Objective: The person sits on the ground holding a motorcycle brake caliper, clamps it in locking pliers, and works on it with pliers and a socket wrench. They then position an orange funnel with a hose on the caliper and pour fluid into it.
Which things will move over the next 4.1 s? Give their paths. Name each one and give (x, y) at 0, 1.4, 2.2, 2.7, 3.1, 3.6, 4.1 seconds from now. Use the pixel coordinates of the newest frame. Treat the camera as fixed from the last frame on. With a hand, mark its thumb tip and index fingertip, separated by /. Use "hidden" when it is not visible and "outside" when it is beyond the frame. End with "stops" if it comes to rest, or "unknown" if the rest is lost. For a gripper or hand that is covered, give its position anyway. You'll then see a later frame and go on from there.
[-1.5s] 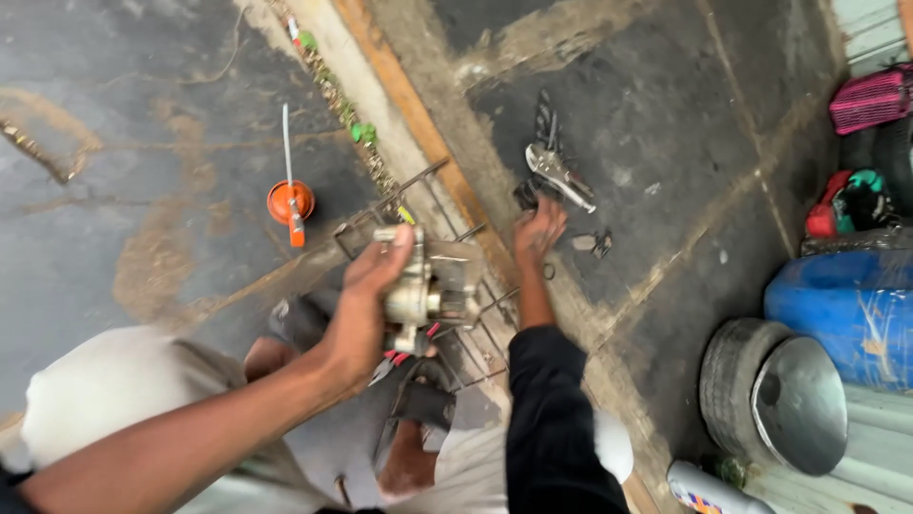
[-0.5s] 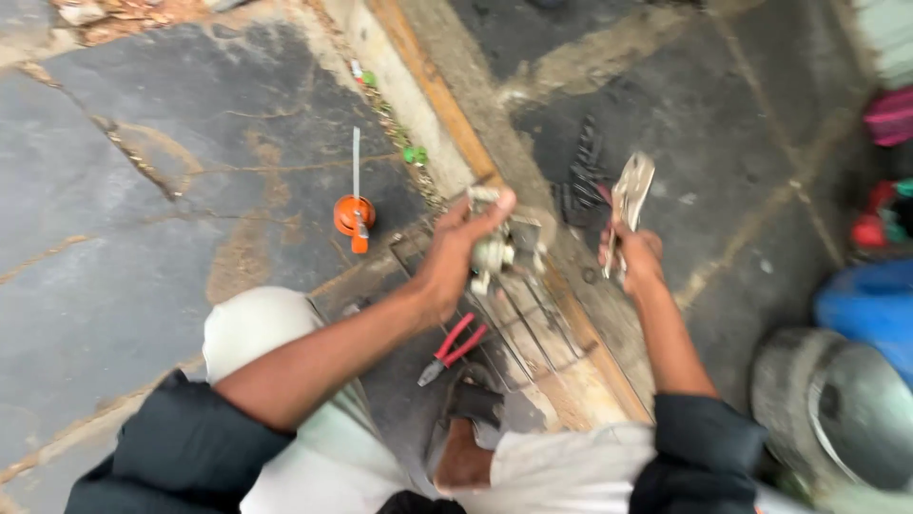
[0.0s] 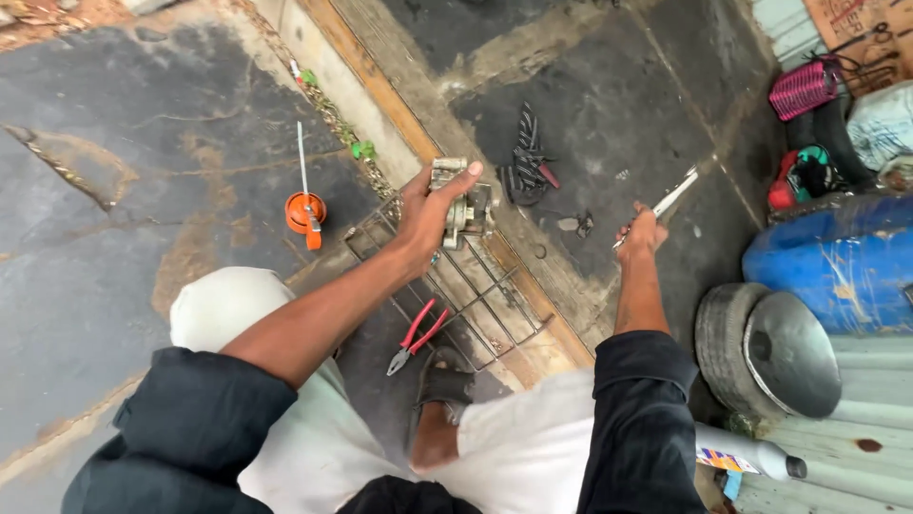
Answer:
metal brake caliper: (464, 207) (436, 175) (424, 190) (438, 191) (433, 192) (435, 199) (436, 205)
silver locking pliers: (658, 208) (529, 252) (549, 236) (543, 252) (506, 286) (456, 319) (456, 319)
left hand: (477, 164)/(474, 173) (438, 145)/(442, 152) (431, 154)/(428, 165) (444, 164)/(443, 171) (435, 160)/(440, 169) (438, 181)/(445, 181) (444, 200)/(450, 192)
right hand: (639, 199)/(642, 211) (496, 301)/(475, 316) (528, 303)/(509, 270) (512, 319)/(513, 249) (518, 343)/(481, 287) (485, 369)/(433, 330) (489, 364)/(435, 327)

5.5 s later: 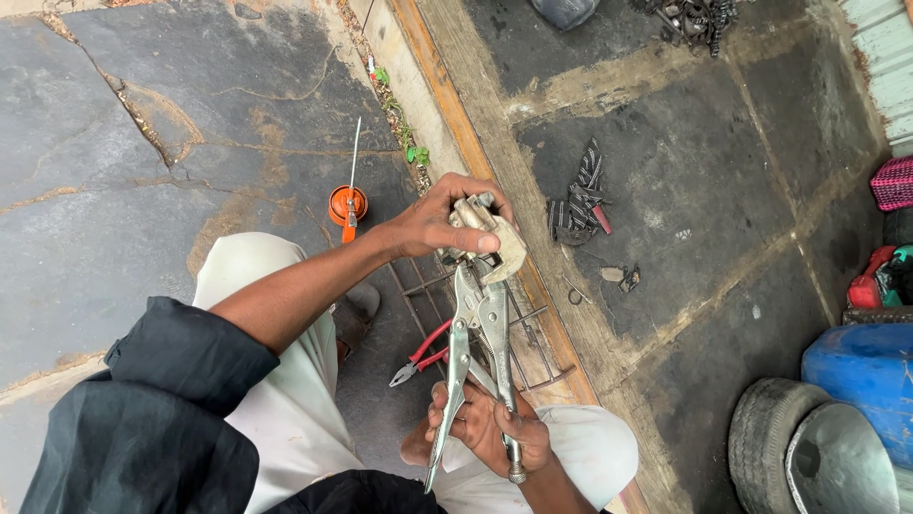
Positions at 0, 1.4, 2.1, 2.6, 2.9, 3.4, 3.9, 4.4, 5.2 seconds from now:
metal brake caliper: (486, 237) (486, 244) (503, 223) (542, 208) (531, 194) (554, 169) (533, 141) (523, 134) (518, 131)
silver locking pliers: (479, 357) (475, 358) (494, 326) (507, 313) (502, 300) (516, 256) (489, 243) (482, 240) (482, 232)
left hand: (491, 246)/(508, 226) (486, 256)/(513, 236) (504, 278)/(529, 304) (549, 331)/(553, 319) (548, 317)/(534, 297) (563, 291)/(542, 269) (536, 282)/(521, 246) (534, 278)/(517, 241) (535, 271)/(517, 240)
right hand: (502, 408)/(455, 358) (499, 404)/(439, 358) (510, 367)/(467, 327) (518, 363)/(484, 344) (498, 362)/(483, 338) (459, 342)/(494, 295) (482, 336)/(479, 315) (468, 324)/(458, 318) (462, 309)/(468, 308)

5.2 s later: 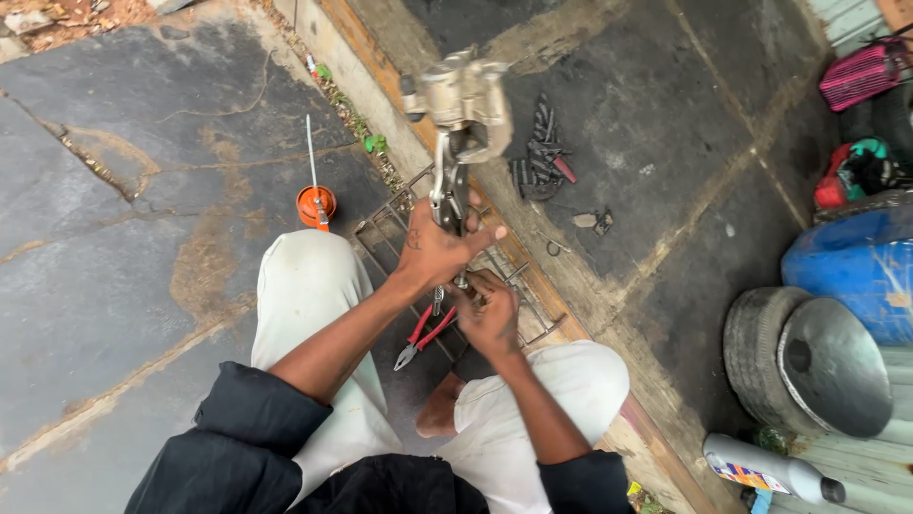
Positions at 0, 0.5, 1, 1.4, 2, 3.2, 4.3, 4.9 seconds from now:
metal brake caliper: (462, 103) (463, 110) (480, 110) (480, 109) (488, 117) (462, 103) (511, 147) (499, 139)
silver locking pliers: (449, 211) (446, 207) (460, 201) (467, 201) (468, 209) (454, 199) (486, 253) (475, 237)
dark striped cloth: (539, 157) (539, 157) (539, 157) (529, 160) (603, 175) (501, 219) (544, 217) (544, 217)
left hand: (506, 239)/(484, 212) (493, 235)/(466, 211) (508, 236)/(482, 210) (512, 232)/(490, 211) (519, 244)/(487, 215) (500, 221)/(472, 204) (525, 291)/(519, 259) (515, 278)/(506, 248)
right hand: (446, 290)/(452, 288) (491, 247)/(515, 259) (514, 204)/(542, 186) (513, 196)/(535, 177) (646, 181)/(643, 166) (498, 252)/(500, 223) (514, 330)/(444, 327) (464, 320)/(463, 321)

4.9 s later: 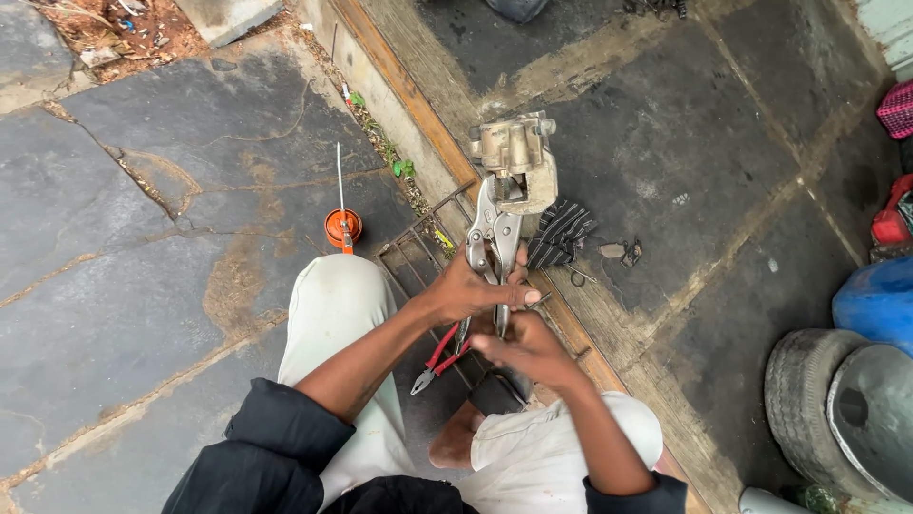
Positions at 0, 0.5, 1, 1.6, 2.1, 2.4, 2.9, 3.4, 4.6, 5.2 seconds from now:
metal brake caliper: (516, 157) (492, 146) (495, 149) (502, 160) (492, 155) (473, 144) (419, 125) (419, 125) (454, 133) (458, 137)
silver locking pliers: (491, 254) (482, 250) (487, 242) (486, 251) (484, 243) (473, 235) (452, 229) (453, 228) (471, 229) (471, 231)
left hand: (530, 297)/(522, 266) (529, 280)/(515, 252) (536, 268)/(511, 249) (543, 276)/(514, 261) (532, 250)/(508, 266) (524, 248)/(500, 250) (502, 223)/(484, 229) (505, 226)/(487, 231) (512, 241)/(499, 237) (512, 238)/(498, 240)
right hand: (480, 339)/(480, 340) (486, 333)/(486, 343) (460, 325)/(492, 284) (462, 317)/(483, 296) (465, 314)/(479, 306) (456, 331)/(468, 299) (501, 300)/(486, 303) (514, 298)/(495, 308) (462, 311)/(487, 271) (466, 309)/(481, 282)

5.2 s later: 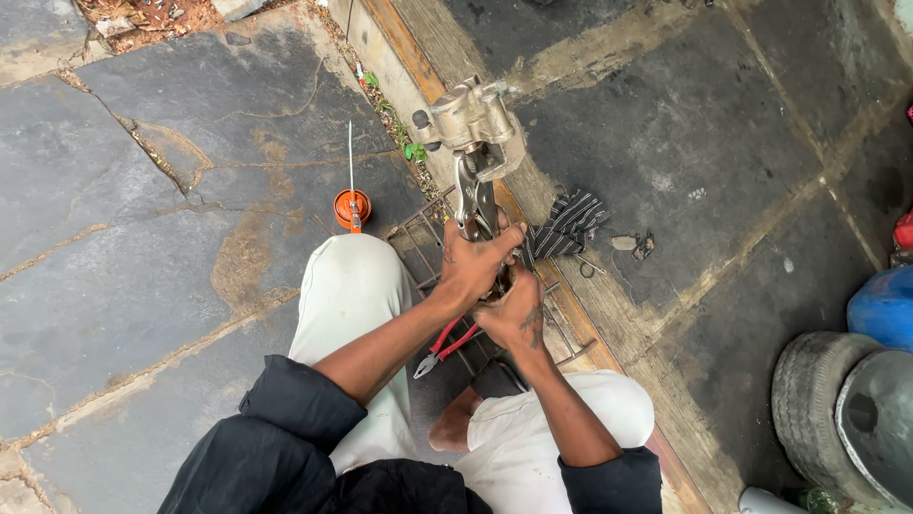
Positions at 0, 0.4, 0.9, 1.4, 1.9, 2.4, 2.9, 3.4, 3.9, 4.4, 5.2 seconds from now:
metal brake caliper: (472, 121) (478, 124) (485, 137) (483, 205) (484, 224) (511, 227) (518, 234) (518, 244) (518, 239) (519, 259) (529, 245)
silver locking pliers: (481, 218) (482, 221) (492, 231) (532, 272) (579, 260) (629, 252) (640, 280) (611, 308) (613, 301) (568, 306) (544, 280)
left hand: (523, 228)/(509, 230) (524, 223)/(510, 237) (535, 237)/(507, 247) (480, 211)/(454, 206) (513, 234)/(499, 220) (522, 225)/(514, 208) (491, 208)/(522, 218) (506, 212)/(548, 225) (511, 223)/(527, 232) (533, 277)/(525, 236) (552, 253)/(545, 217)
right hand: (472, 297)/(489, 271) (470, 291)/(485, 273) (476, 277)/(496, 243) (555, 291)/(561, 287) (599, 257)/(635, 229) (766, 231)/(693, 235) (765, 274)/(710, 286) (658, 310)/(686, 331) (664, 312)/(693, 329) (541, 329)/(577, 255) (530, 299)/(549, 270)

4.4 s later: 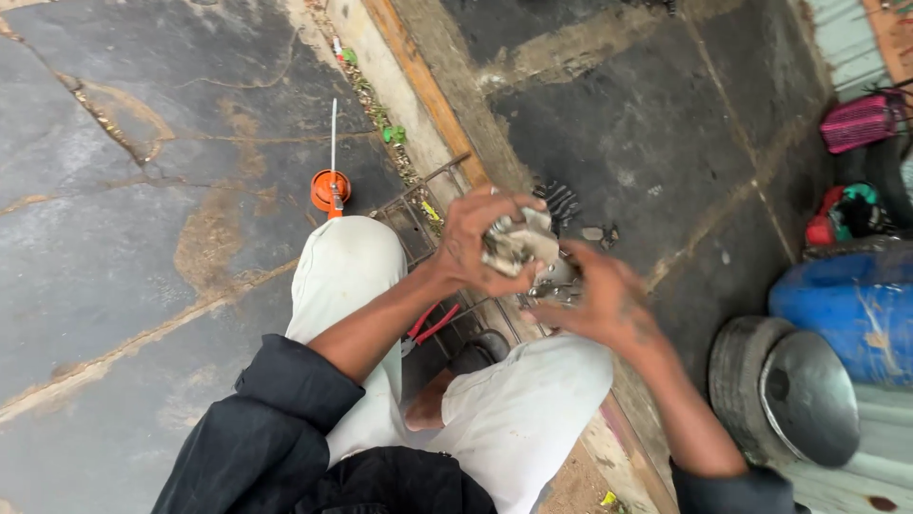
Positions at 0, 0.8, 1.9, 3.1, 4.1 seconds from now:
metal brake caliper: (518, 243) (520, 230) (530, 235) (509, 225) (455, 344)
silver locking pliers: (556, 290) (526, 265) (567, 250) (588, 230) (565, 302)
left hand: (531, 260)/(525, 220) (545, 238)/(535, 203) (554, 241)/(533, 210) (506, 209)/(504, 209) (586, 351)/(604, 274)
right hand: (530, 311)/(565, 241) (513, 283)/(531, 255) (598, 211)/(571, 222) (570, 211)/(577, 218) (524, 303)/(546, 274)

